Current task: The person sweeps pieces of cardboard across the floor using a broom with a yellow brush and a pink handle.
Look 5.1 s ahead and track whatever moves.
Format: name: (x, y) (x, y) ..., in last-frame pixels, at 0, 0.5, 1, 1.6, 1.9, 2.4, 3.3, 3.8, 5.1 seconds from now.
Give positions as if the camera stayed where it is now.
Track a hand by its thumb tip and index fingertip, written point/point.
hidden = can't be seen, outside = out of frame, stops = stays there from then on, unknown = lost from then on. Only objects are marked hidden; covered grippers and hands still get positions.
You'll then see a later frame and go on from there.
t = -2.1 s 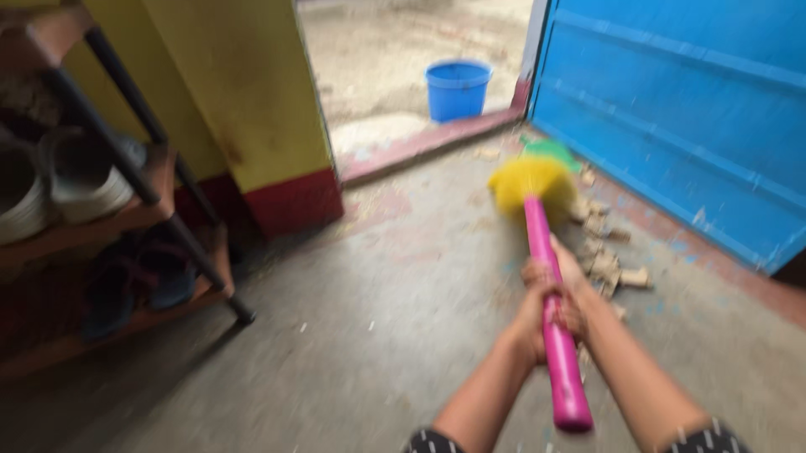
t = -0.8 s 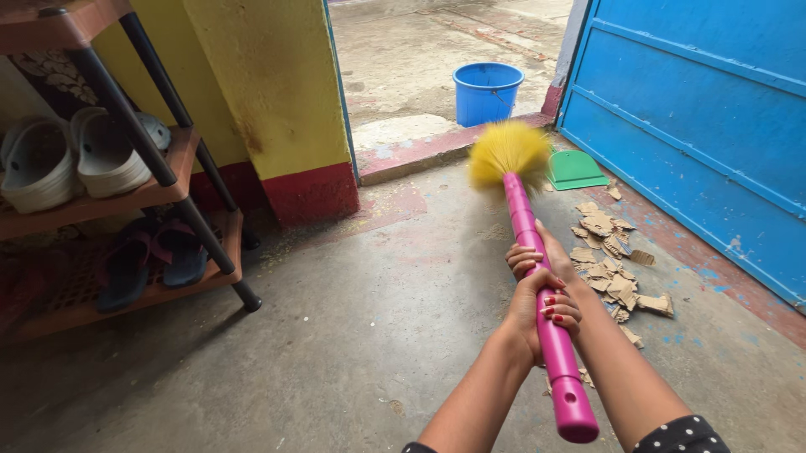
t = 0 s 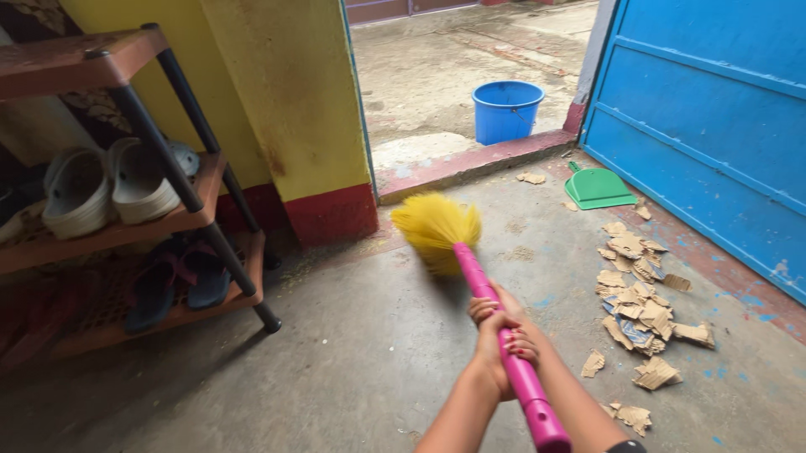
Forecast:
broom with yellow brush and pink handle: (479, 283) (569, 259) (461, 275) (571, 279) (599, 270) (475, 281) (617, 262) (502, 262) (566, 262)
left hand: (518, 319)/(506, 335) (616, 313)/(600, 329) (520, 311)/(501, 333) (611, 317)/(595, 334) (636, 318)/(609, 328) (531, 316)/(516, 332) (655, 313)/(627, 325) (562, 323)/(540, 337) (612, 335)/(586, 346)
right hand: (488, 277)/(487, 299) (582, 254)/(571, 279) (469, 266)/(472, 288) (580, 270)/(582, 293) (608, 250)/(602, 279) (481, 267)/(484, 289) (611, 260)/(619, 273) (503, 259)/(517, 275) (562, 262)/(572, 281)

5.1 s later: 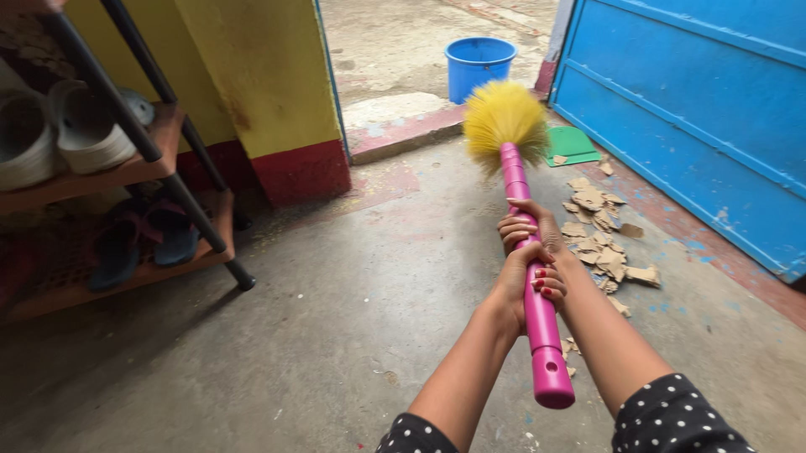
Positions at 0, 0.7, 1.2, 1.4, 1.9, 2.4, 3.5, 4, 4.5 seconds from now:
broom with yellow brush and pink handle: (518, 195) (463, 238) (498, 223) (498, 208) (597, 222) outside hidden hidden outside
left hand: (553, 257)/(531, 268) (503, 270)/(492, 282) (535, 267)/(526, 275) (536, 257)/(522, 268) (634, 287)/(611, 299) outside unknown
right hand: (515, 197)/(524, 215) (465, 233)/(473, 249) (495, 224)/(504, 239) (501, 213)/(508, 226) (609, 226)/(614, 245) outside unknown

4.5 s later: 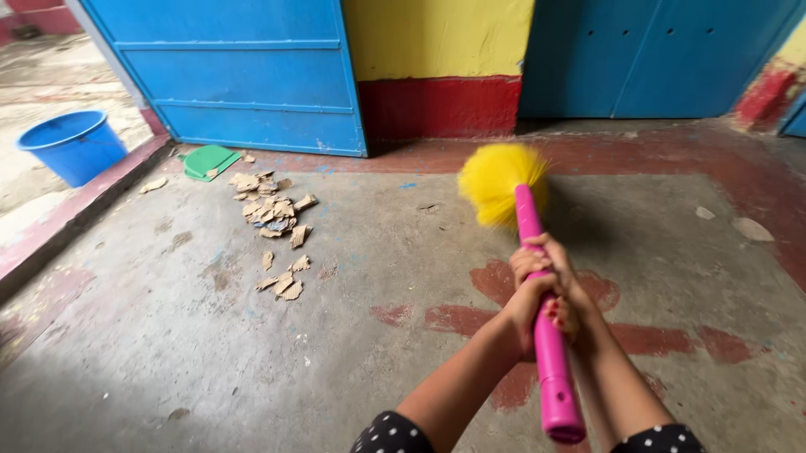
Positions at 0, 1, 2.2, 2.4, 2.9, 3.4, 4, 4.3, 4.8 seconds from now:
broom with yellow brush and pink handle: (530, 229) (413, 259) (546, 253) (503, 255) (359, 255) (411, 226) (534, 247) (445, 248) (323, 257)
left hand: (567, 290)/(543, 298) (405, 312)/(385, 323) (553, 301)/(535, 306) (513, 302)/(494, 307) (364, 300)/(346, 315) (454, 278)/(437, 293) (551, 298)/(532, 304) (447, 299)/(424, 311) (353, 311)/(333, 329)
right hand: (527, 237)/(536, 249) (410, 264)/(419, 279) (539, 258)/(554, 272) (498, 257)/(512, 271) (355, 255)/(366, 273) (416, 224)/(428, 244) (534, 252)/(544, 269) (443, 254)/(452, 272) (329, 266)/(337, 281)

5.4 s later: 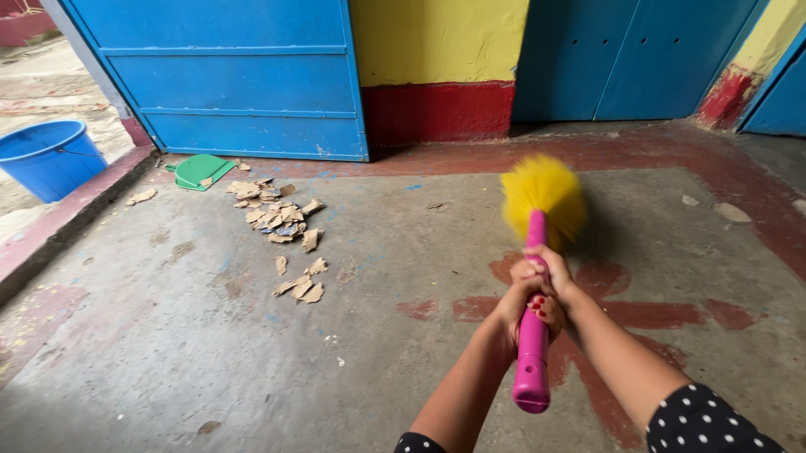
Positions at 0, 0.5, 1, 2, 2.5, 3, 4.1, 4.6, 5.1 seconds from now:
broom with yellow brush and pink handle: (536, 242) (560, 247) (502, 259) (409, 351) (442, 408) (323, 358) (335, 382) (250, 349) (459, 429)
left hand: (549, 288)/(528, 297) (562, 305)/(540, 316) (507, 324)/(492, 336) outside outside outside outside outside outside
right hand: (529, 250)/(544, 266) (538, 265)/(547, 278) (477, 278)/(486, 293) (408, 358)/(427, 383) (438, 403)/(451, 426) (339, 375)/(344, 393) (334, 384)/(349, 403) (276, 363)/(284, 383) (466, 420)/(478, 437)

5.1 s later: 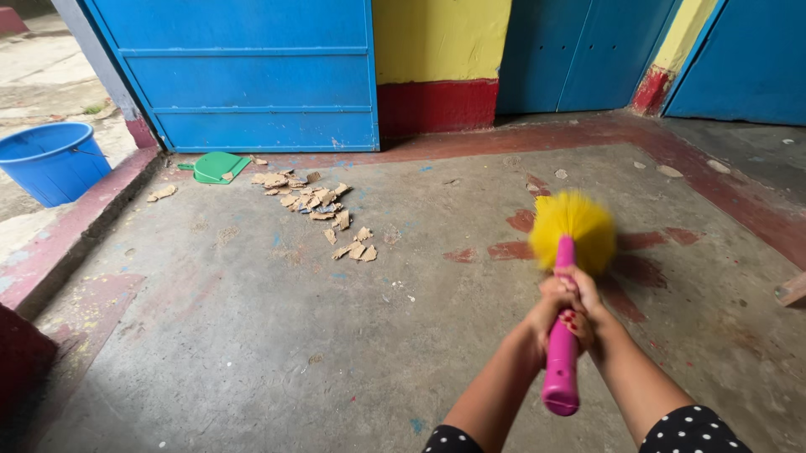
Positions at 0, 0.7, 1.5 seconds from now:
broom with yellow brush and pink handle: (565, 264) (419, 275) (525, 235)
left hand: (581, 300)/(558, 307) (434, 326)/(412, 338) (549, 284)/(530, 292)
right hand: (560, 269)/(568, 279) (416, 284)/(423, 298) (524, 242)/(533, 256)

